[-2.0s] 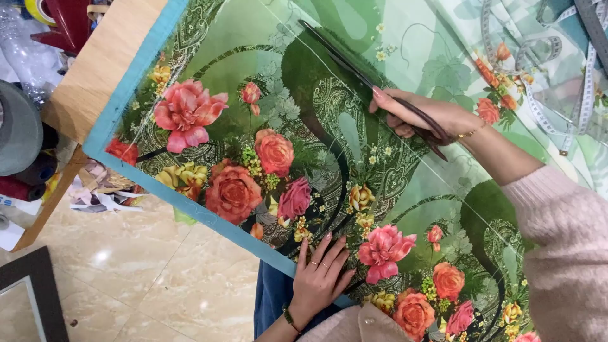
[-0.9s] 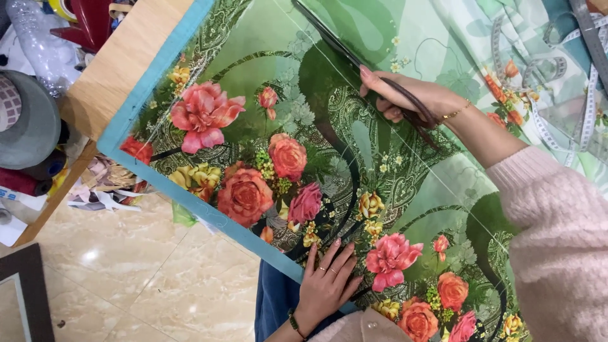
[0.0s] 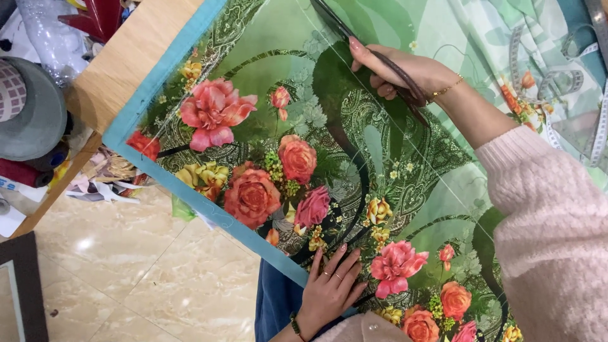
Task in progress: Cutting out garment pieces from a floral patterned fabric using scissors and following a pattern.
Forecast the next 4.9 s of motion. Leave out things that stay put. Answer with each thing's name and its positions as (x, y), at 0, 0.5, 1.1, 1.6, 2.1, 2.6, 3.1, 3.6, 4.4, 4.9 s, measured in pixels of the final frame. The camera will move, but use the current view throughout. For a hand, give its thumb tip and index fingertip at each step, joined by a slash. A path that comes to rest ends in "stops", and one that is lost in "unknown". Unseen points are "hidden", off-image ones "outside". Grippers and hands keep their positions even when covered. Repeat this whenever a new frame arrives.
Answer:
large black tailor's scissors: (357, 46) (344, 29) (338, 19) (405, 50) (509, 254) outside outside outside outside outside
leftover green floral fabric: (456, 43) (456, 43) (456, 43) (456, 43) (456, 43) (456, 43) (542, 242) (525, 234) (526, 253) (534, 249)
left hand: (367, 285)/(362, 265) (368, 284)/(362, 264) (368, 283)/(362, 265) (368, 284)/(363, 266) (367, 278)/(361, 260) (487, 298)/(489, 288) (528, 246)/(543, 234) (504, 220)/(513, 221) (532, 180)/(531, 183) (565, 157)/(555, 159)
right hand: (347, 46)/(352, 77) (331, 32)/(341, 63) (327, 22)/(345, 51) (404, 60)/(391, 83) (537, 299)/(494, 282) outside outside outside outside outside

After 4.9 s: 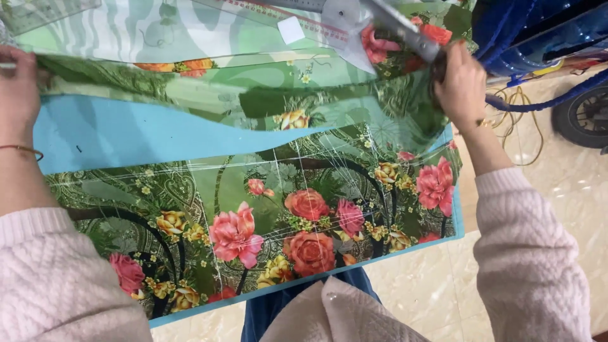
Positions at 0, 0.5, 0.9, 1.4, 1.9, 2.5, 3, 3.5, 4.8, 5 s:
large black tailor's scissors: (425, 48) (394, 102) (397, 120) (409, 2) (371, 86) stops
leftover green floral fabric: (252, 95) (244, 66) (249, 63) (228, 63) (241, 58) stops
chalk-marked floral garment piece: (171, 228) (171, 228) (171, 228) (171, 228) (171, 228) (171, 228) (171, 228) (171, 228) (196, 216) (194, 216)
left hand: (22, 47)/(27, 56) (153, 80)/(139, 61) (247, 196)/(244, 180) (309, 256)/(304, 236) (329, 241)/(322, 220) (314, 141)/(313, 125) (314, 145)/(315, 124) (318, 153)/(322, 130) (319, 153)/(327, 126) (317, 153)/(337, 129)
right hand: (446, 64)/(449, 53) (395, 116)/(411, 108) (402, 140)/(408, 125) (417, 29)/outside (370, 113)/(379, 81) (408, 134)/(417, 116) (390, 188)/(403, 175) (392, 208)/(401, 196) (352, 188)/(356, 182) (349, 182)/(354, 176)

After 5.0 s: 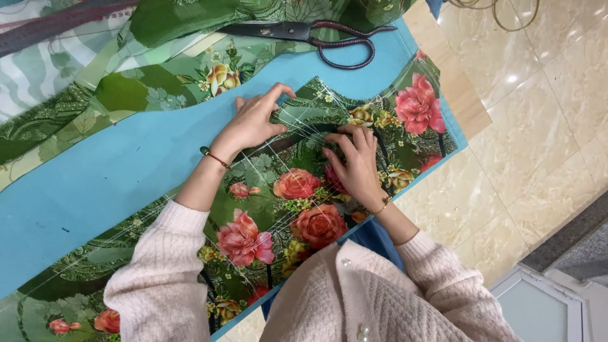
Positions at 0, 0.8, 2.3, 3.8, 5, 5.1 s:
left hand: (284, 133)/(291, 99) (286, 132)/(291, 124) (288, 134)/(288, 129) (288, 136)/(289, 103) (288, 133)/(291, 124) (289, 133)/(291, 123)
right hand: (326, 148)/(328, 140) (308, 146)/(319, 128) (297, 138)/(303, 129) (330, 102)/(339, 96) (301, 136)/(305, 133) (301, 137)/(304, 134)

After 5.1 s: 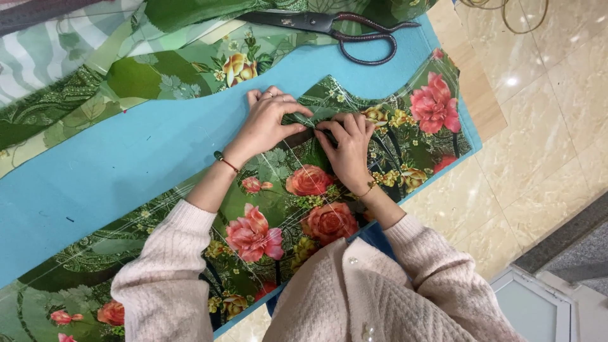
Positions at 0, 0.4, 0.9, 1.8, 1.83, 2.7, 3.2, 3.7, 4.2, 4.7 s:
chalk-marked floral garment piece: (225, 220) (226, 220) (226, 220) (227, 221) (226, 221) (227, 222) (226, 223) (212, 224) (231, 222) (228, 222)
left hand: (304, 129)/(307, 118) (302, 125)/(303, 118) (299, 123)/(299, 120) (296, 122)/(295, 120) (296, 122)/(295, 121) (281, 133)/(291, 125) (286, 129)/(292, 117) (297, 122)/(280, 112) (289, 126)/(287, 115) (294, 131)/(305, 106)
right hand: (317, 133)/(320, 129) (317, 133)/(319, 130) (317, 133)/(320, 126) (316, 133)/(316, 129) (315, 133)/(316, 129) (309, 148)/(312, 131) (308, 152)/(312, 131) (308, 151)/(311, 131) (309, 144)/(312, 127) (305, 135)/(312, 125)

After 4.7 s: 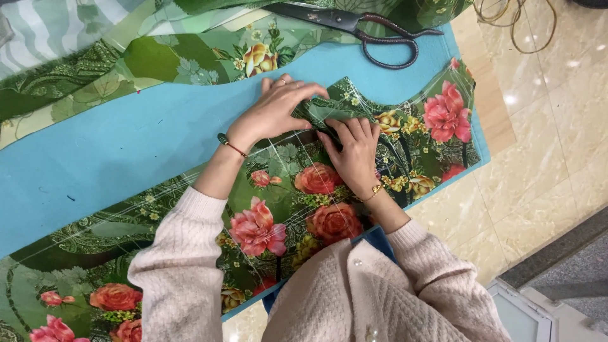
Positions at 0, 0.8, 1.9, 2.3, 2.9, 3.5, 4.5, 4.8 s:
chalk-marked floral garment piece: (231, 214) (230, 213) (230, 214) (229, 215) (208, 232) stops
left hand: (308, 128)/(322, 104) (313, 123)/(313, 119) (307, 121)/(309, 122) (306, 136)/(309, 120) (321, 154)/(315, 124) (323, 149)/(316, 126) (332, 156)/(316, 122) (334, 156)/(316, 121)
right hand: (319, 133)/(327, 123) (323, 129)/(325, 125) (328, 132)/(324, 126) (318, 147)/(322, 130) (320, 148)/(322, 129) (347, 131)/(343, 118) (262, 45)/(253, 40) (215, 13)/(217, 14)

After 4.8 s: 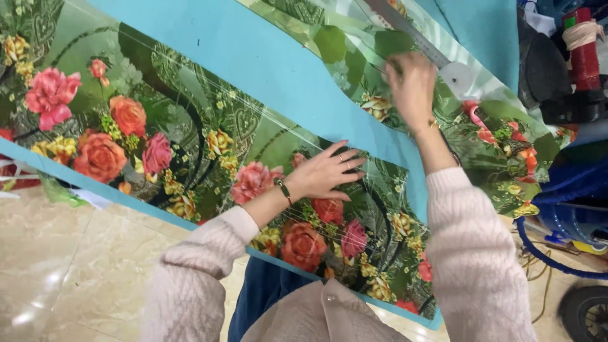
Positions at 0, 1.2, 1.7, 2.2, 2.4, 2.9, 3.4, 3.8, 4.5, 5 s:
clear ruler with red markings: (389, 17) (388, 15) (430, 43) (494, 85) (456, 141) (488, 240) (488, 219) (485, 217) (483, 218) (488, 212)
right hand: (389, 61)/(388, 64) (377, 26)/(387, 21) unknown

